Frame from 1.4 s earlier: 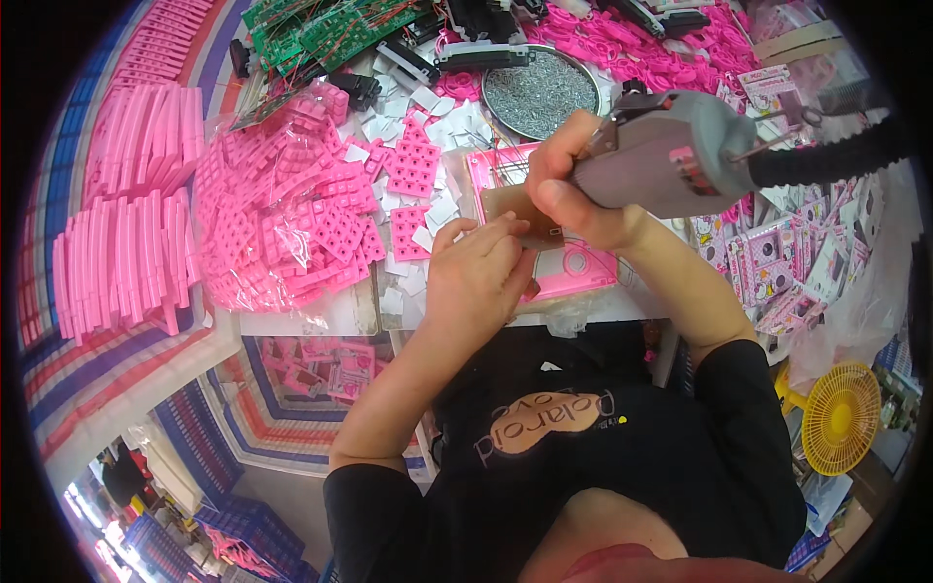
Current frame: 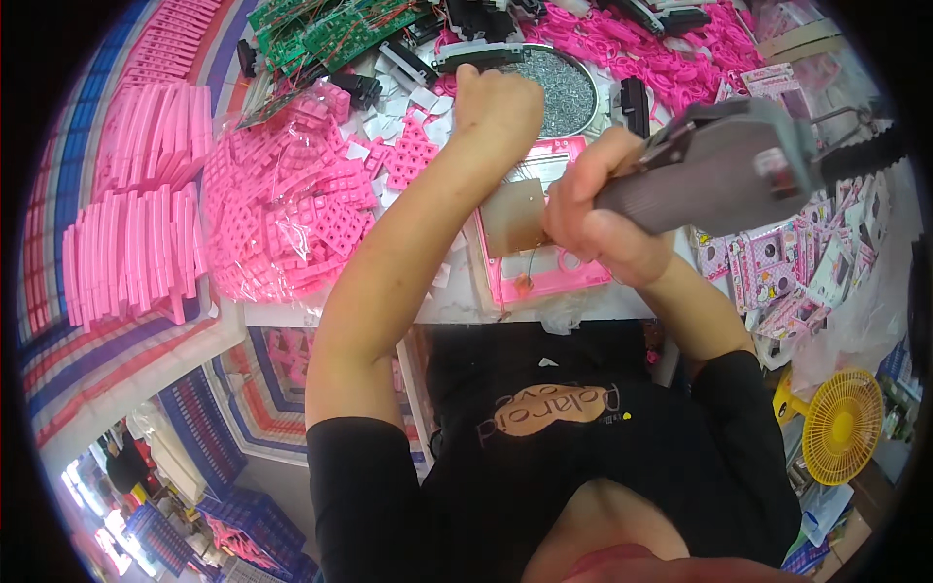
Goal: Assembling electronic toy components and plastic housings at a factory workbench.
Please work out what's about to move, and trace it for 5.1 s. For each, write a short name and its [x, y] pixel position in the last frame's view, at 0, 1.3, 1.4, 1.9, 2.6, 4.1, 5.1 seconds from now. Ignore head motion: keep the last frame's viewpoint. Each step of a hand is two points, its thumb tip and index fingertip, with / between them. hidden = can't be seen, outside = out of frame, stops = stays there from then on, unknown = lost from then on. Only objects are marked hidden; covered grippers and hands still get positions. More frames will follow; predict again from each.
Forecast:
grey electric screwdriver: [697, 175] [705, 186] [704, 181] [653, 119] [637, 68] hidden hidden
small brown wired circuit board: [523, 286] [523, 286] [523, 286] [523, 286] [508, 246] stops
left hand: [521, 103]/[520, 107] [506, 253]/[502, 249] [505, 250]/[501, 247] [536, 283]/[511, 273] [512, 266]/[511, 257] [494, 251]/[490, 244] [494, 253]/[491, 246]
right hand: [587, 220]/[583, 180] [544, 260]/[539, 202] [548, 257]/[541, 199] [496, 185]/[500, 157] [492, 152]/[480, 104] [522, 236]/[501, 210] [521, 236]/[497, 208]

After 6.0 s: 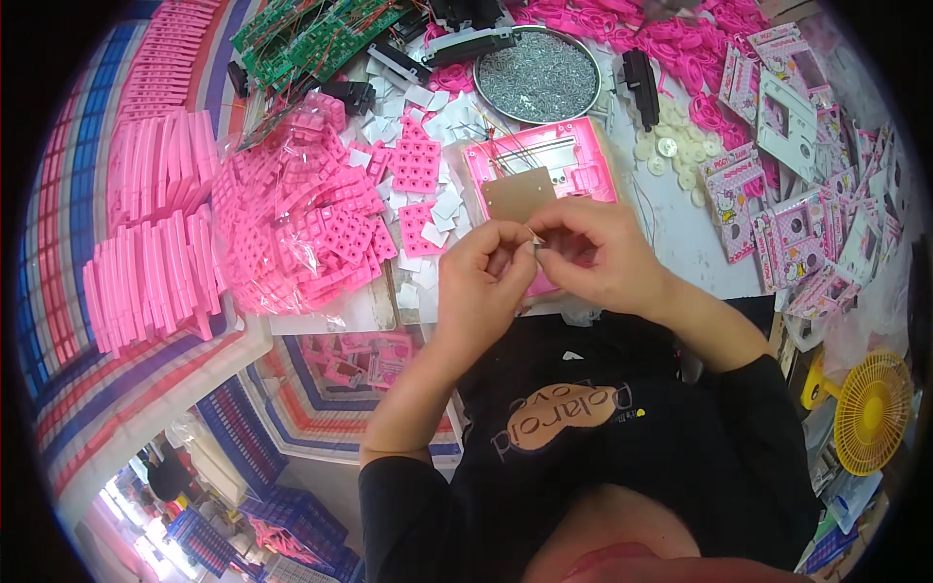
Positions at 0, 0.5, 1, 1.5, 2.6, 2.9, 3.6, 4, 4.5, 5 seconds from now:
small brown wired circuit board: [535, 240] [518, 251] [522, 254] stops
left hand: [525, 251]/[522, 246] [514, 245]/[518, 237] [526, 256]/[527, 241] [470, 253]/[449, 247] [546, 268]/[555, 259] [567, 279]/[577, 268] [571, 285]/[577, 275] [563, 295]/[596, 272] [564, 299]/[606, 272] [474, 136]/[459, 128]
right hand: [545, 246]/[538, 230] [544, 274]/[541, 263] [548, 270]/[547, 257] [569, 276]/[550, 261] [585, 257]/[575, 239] [614, 265]/[605, 242] [622, 271]/[621, 263] [619, 277]/[617, 265] [564, 175]/[563, 154] [533, 205]/[522, 185]

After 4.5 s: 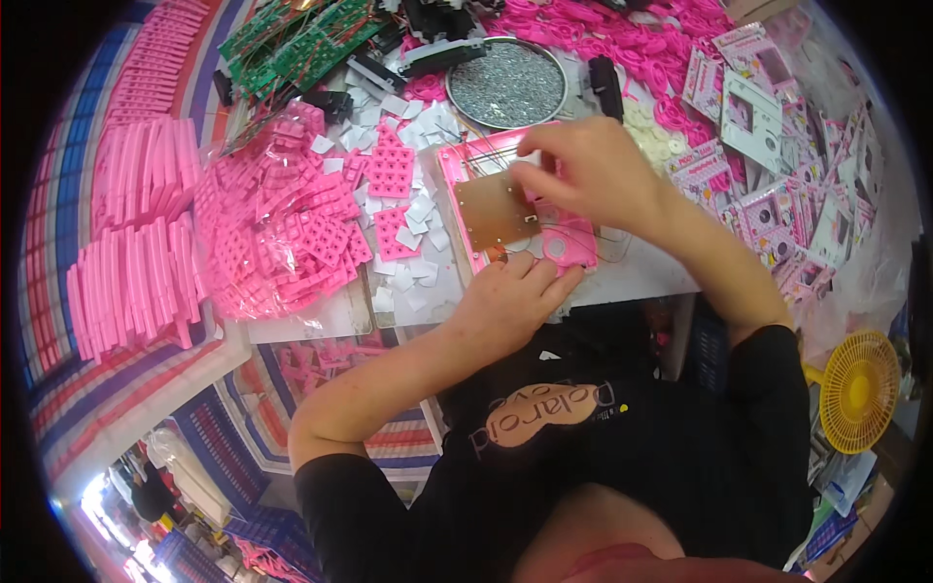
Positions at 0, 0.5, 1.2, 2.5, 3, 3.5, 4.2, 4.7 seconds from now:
left hand: [534, 300]/[574, 271] [441, 146]/[427, 140] [458, 170]/[454, 149] [516, 183]/[514, 175] [512, 170]/[504, 165] [508, 169]/[501, 164] [519, 162]/[528, 141] [459, 145]/[438, 145]
right hand: [528, 178]/[526, 159] [499, 209]/[488, 190] [490, 140]/[480, 131] [547, 213]/[552, 205] [535, 185]/[538, 171] [549, 204]/[541, 192] [538, 199]/[527, 181] [543, 200]/[529, 183]

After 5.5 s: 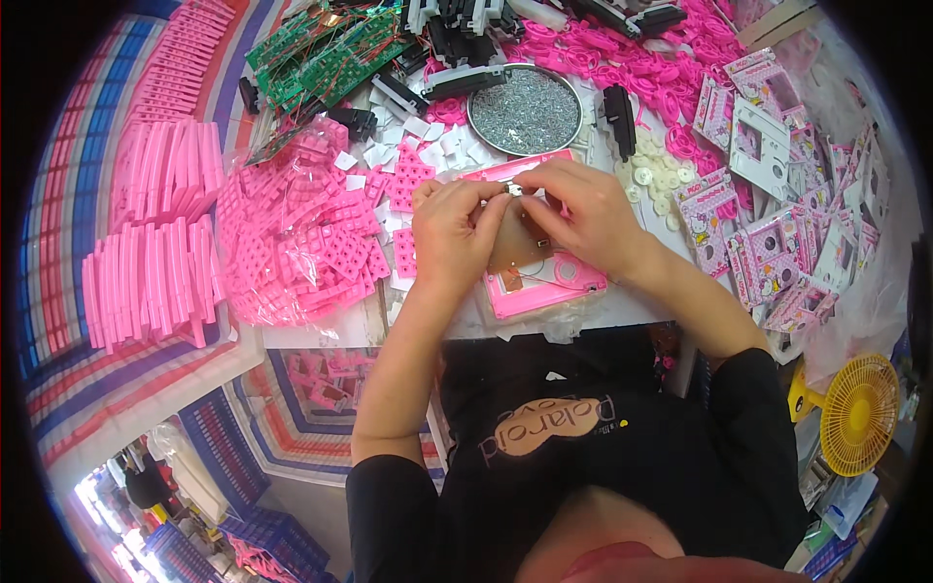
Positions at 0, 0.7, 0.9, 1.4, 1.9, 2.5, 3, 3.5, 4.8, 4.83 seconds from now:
grey electric screwdriver: outside outside outside outside outside outside outside hidden [763, 217] [763, 214]
translucent white plastic cover: [536, 13] [536, 13] [525, 8] [565, 222] [518, 231] [504, 244] [499, 246] [532, 221] stops
tiny metal switch on wires: [515, 189] [516, 192] [508, 196] [497, 190] [504, 216] hidden hidden [512, 209] stops
left hand: [506, 199]/[499, 195] [496, 209]/[493, 200] [490, 212]/[485, 205] [489, 204]/[485, 197] [494, 226]/[500, 213] [500, 224]/[494, 214] [500, 224]/[494, 221] [491, 136]/[482, 134] [555, 279]/[547, 263] [557, 280]/[548, 262]
right hand: [528, 203]/[523, 183] [581, 55]/[576, 26] [540, 21]/outside [600, 225]/[595, 180] [545, 250]/[520, 207] [541, 248]/[530, 228] [546, 252]/[534, 230] [573, 200]/[557, 150] [666, 291]/[656, 200] [663, 284]/[653, 198]

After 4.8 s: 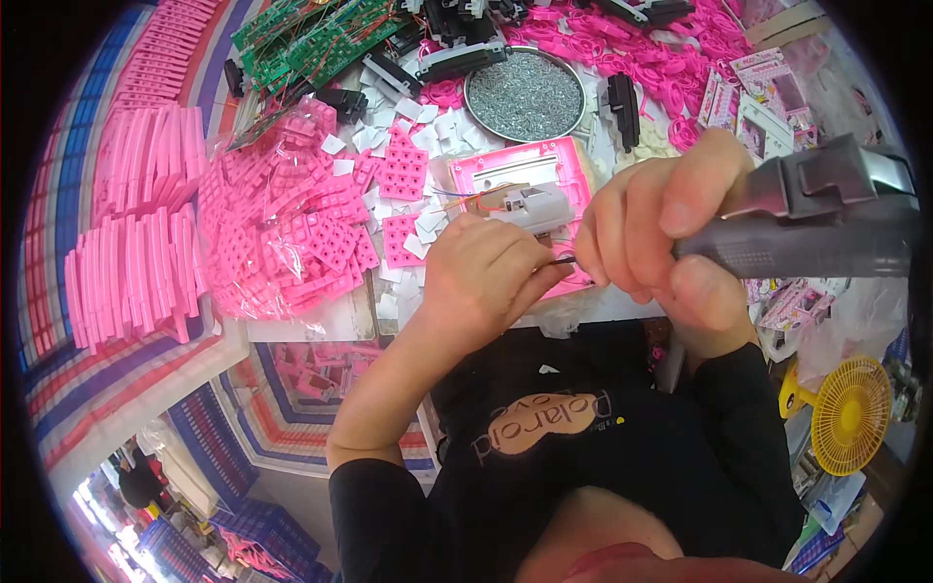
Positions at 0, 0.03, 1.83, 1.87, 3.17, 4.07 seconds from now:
grey electric screwdriver: [787, 226] [786, 223] [704, 191] [700, 192] [745, 87] hidden
translucent white plastic cover: [531, 211] [531, 211] [513, 227] [513, 227] [535, 215] [528, 222]
left hand: [554, 273]/[547, 256] [557, 274]/[548, 255] [522, 248]/[502, 214] [522, 248]/[503, 215] [513, 249]/[507, 212] [508, 257]/[501, 212]
right hand: [695, 304]/[687, 202] [691, 296]/[683, 199] [512, 219]/[522, 176] [510, 221]/[521, 178] [565, 236]/[542, 180] [568, 236]/[542, 190]

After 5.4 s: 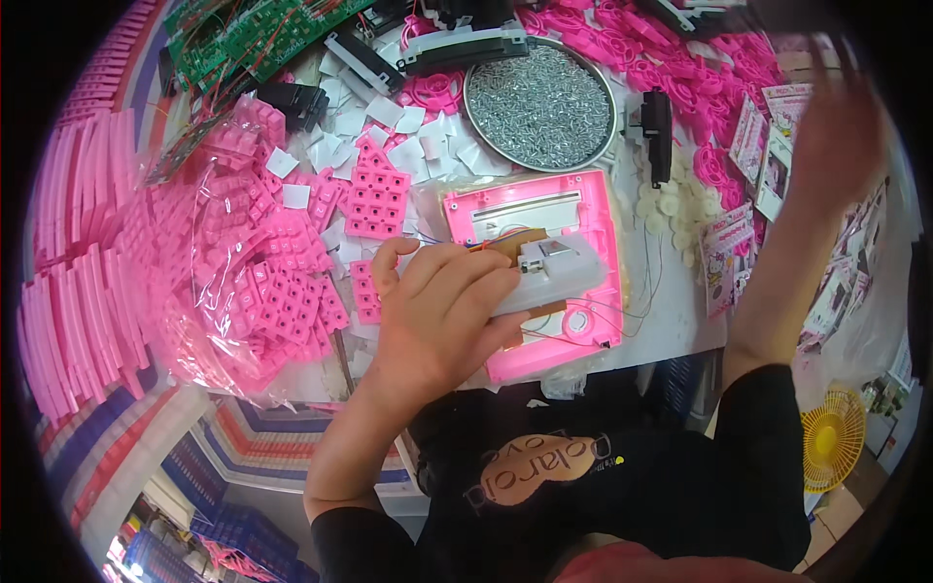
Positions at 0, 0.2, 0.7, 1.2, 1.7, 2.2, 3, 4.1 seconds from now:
grey electric screwdriver: hidden [781, 3] outside [709, 49] [773, 322] [777, 316] [846, 211] hidden
translucent white plastic cover: [545, 277] [542, 281] [542, 281] [533, 281] [525, 281] [524, 280] [542, 271] [707, 199]
left hand: [510, 319]/[512, 275] [505, 300]/[496, 233] unknown

